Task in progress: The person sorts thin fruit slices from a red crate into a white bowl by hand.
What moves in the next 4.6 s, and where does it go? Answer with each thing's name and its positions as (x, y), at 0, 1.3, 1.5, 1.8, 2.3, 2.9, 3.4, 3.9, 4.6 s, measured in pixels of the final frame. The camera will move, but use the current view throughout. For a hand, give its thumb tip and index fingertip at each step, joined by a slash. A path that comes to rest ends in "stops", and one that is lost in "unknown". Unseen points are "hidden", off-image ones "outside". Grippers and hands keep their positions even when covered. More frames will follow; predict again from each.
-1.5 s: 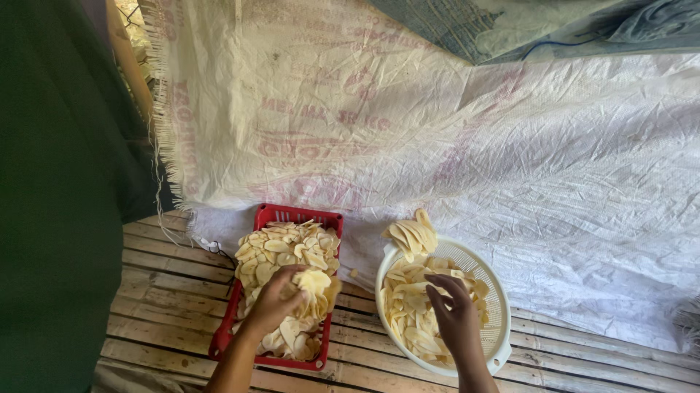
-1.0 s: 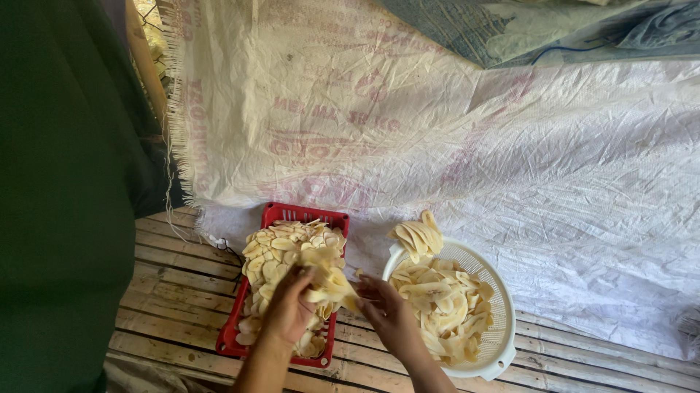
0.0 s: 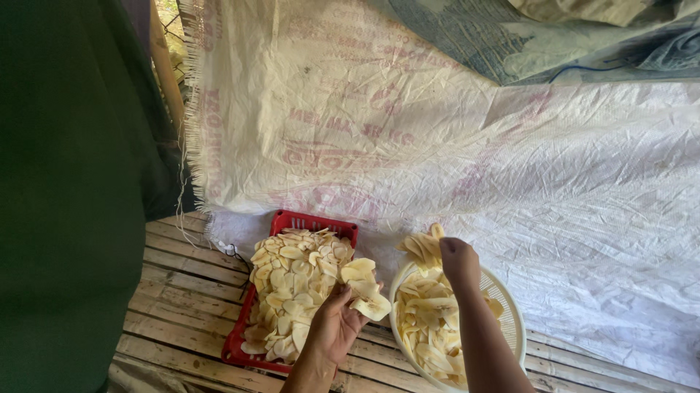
bunch of pale fruit slices: (364, 288) (403, 302) (401, 297) (410, 301) (398, 286) (397, 292) (389, 291) (393, 291) (386, 288)
left hand: (347, 287)/(359, 272) (392, 304)/(394, 291) (402, 309)/(390, 289) (414, 315)/(403, 293) (397, 298)/(396, 273) (406, 304)/(400, 281) (405, 310)/(398, 284) (399, 312)/(398, 287) (390, 299)/(385, 275)
right hand: (444, 241)/(445, 238) (433, 302)/(427, 288) (439, 302)/(433, 289) (463, 298)/(459, 285) (424, 323)/(421, 303) (418, 333)/(417, 309) (438, 309)/(434, 300) (448, 299)/(446, 288) (412, 330)/(419, 320)

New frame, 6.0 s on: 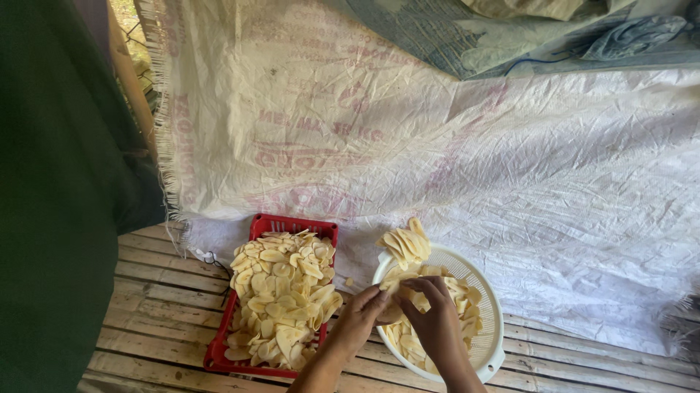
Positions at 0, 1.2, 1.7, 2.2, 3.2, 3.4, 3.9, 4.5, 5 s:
bunch of pale fruit slices: (393, 295) (380, 290) (382, 293) (387, 299) (411, 301) (409, 301) hidden hidden hidden
bunch of pale fruit slices: hidden hidden hidden hidden hidden hidden hidden (309, 301) (311, 286)
left hand: (385, 293)/(395, 296) (376, 292)/(381, 281) (382, 300)/(387, 290) (385, 305)/(390, 300) (414, 309)/(408, 305) (400, 314)/(390, 298) (312, 321)/(321, 293) (308, 317)/(315, 320) (303, 276)/(300, 274)
right hand: (400, 300)/(406, 284) (408, 307)/(410, 286) (400, 312)/(398, 296) (449, 283)/(446, 269) (424, 303)/(422, 286) (431, 298)/(426, 290) (454, 289)/(452, 283) (443, 293)/(439, 287) (350, 309)/(349, 298)

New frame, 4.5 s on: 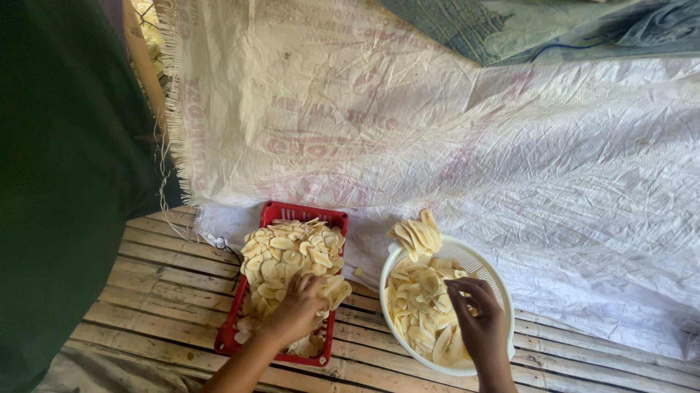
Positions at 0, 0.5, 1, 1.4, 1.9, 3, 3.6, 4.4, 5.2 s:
bunch of pale fruit slices: (314, 295) (316, 280) (341, 282) (351, 283) (364, 286) (416, 302) hidden hidden hidden
bunch of pale fruit slices: hidden hidden hidden hidden hidden (329, 294) (337, 277) (310, 281) (329, 299)
left hand: (312, 311)/(320, 314) (308, 271)/(306, 268) (336, 288)/(329, 270) (337, 282)/(340, 275) (361, 277)/(365, 278) (419, 310)/(413, 302) (350, 290)/(344, 267) (288, 261)/(299, 248) (318, 307)/(326, 265)
right hand: (450, 292)/(446, 286) (355, 305)/(354, 293) (356, 308)/(360, 291) (436, 294)/(444, 282) (407, 293)/(402, 290) (419, 303)/(415, 295) (469, 293)/(467, 284) (401, 302)/(397, 292) (427, 278)/(430, 260)

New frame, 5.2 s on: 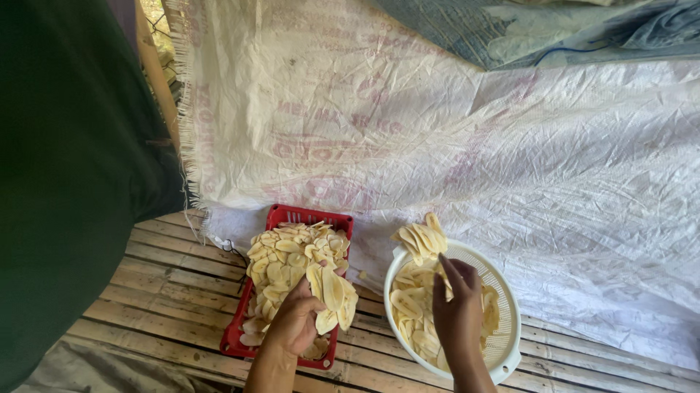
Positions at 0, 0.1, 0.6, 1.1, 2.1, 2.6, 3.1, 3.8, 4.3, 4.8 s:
bunch of pale fruit slices: (331, 297) (334, 297) (353, 304) (362, 313) (362, 301) (364, 317) (371, 319) (374, 316) (376, 311) (371, 308)
left hand: (321, 306)/(329, 264) (325, 307)/(334, 263) (343, 314)/(355, 272) (354, 317)/(365, 283) (356, 308)/(356, 274) (367, 315)/(362, 276) (370, 324)/(362, 275) (374, 316)/(361, 273) (373, 307)/(359, 268) (373, 304)/(361, 271)
right hand: (430, 278)/(432, 259) (401, 296)/(401, 276) (375, 307)/(371, 296) (422, 278)/(422, 262) (399, 301)/(400, 279) (378, 329)/(369, 306) (387, 322)/(377, 299) (394, 298)/(391, 297) (413, 296)/(412, 288) (421, 291)/(415, 292)

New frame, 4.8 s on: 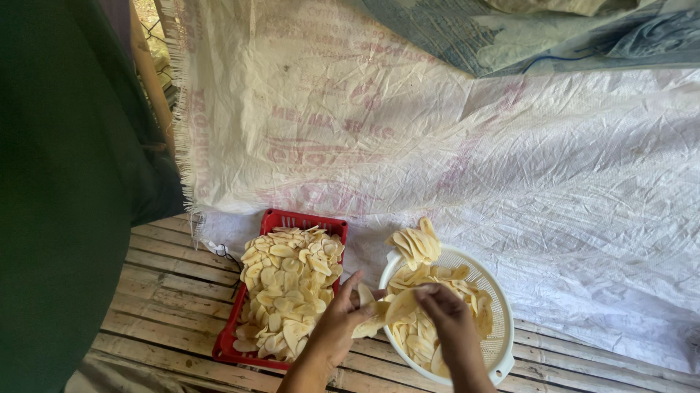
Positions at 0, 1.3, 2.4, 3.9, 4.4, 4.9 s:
bunch of pale fruit slices: (369, 313) (400, 303) hidden hidden hidden hidden
bunch of pale fruit slices: hidden hidden (295, 292) (360, 320) (370, 307) (382, 317)
left hand: (371, 309)/(359, 275) (404, 313)/(403, 298) (304, 305)/(302, 279) (353, 333)/(366, 288) (354, 295)/(369, 280) (360, 303)/(382, 292)
right hand: (419, 296)/(412, 297) (405, 302)/(405, 288) (434, 293)/(432, 286) (423, 295)/(415, 285) (377, 334)/(376, 313) (407, 318)/(405, 311)

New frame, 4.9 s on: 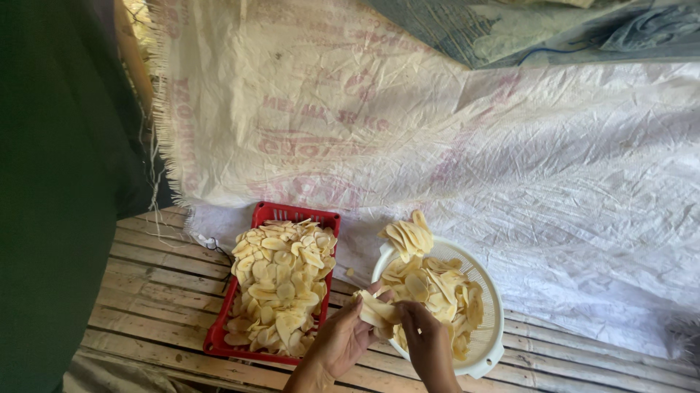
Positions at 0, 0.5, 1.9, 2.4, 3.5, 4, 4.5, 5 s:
bunch of pale fruit slices: (377, 312) (366, 324) (378, 297) (385, 293) (392, 314) (390, 301) (388, 296) (377, 282)
left hand: (355, 298)/(377, 287) (351, 303)/(370, 298) (356, 278)/(379, 273) (369, 278)/(393, 268) (388, 306)/(401, 302) (383, 302)/(395, 285) (381, 297)/(395, 280) (372, 284)/(380, 267)
right hand: (402, 313)/(400, 306) (447, 257)/(444, 253) (439, 281)/(440, 270) (390, 302)/(397, 281) (402, 305)/(399, 291) (443, 299)/(447, 285) (405, 313)/(410, 305) (400, 317)/(405, 300)

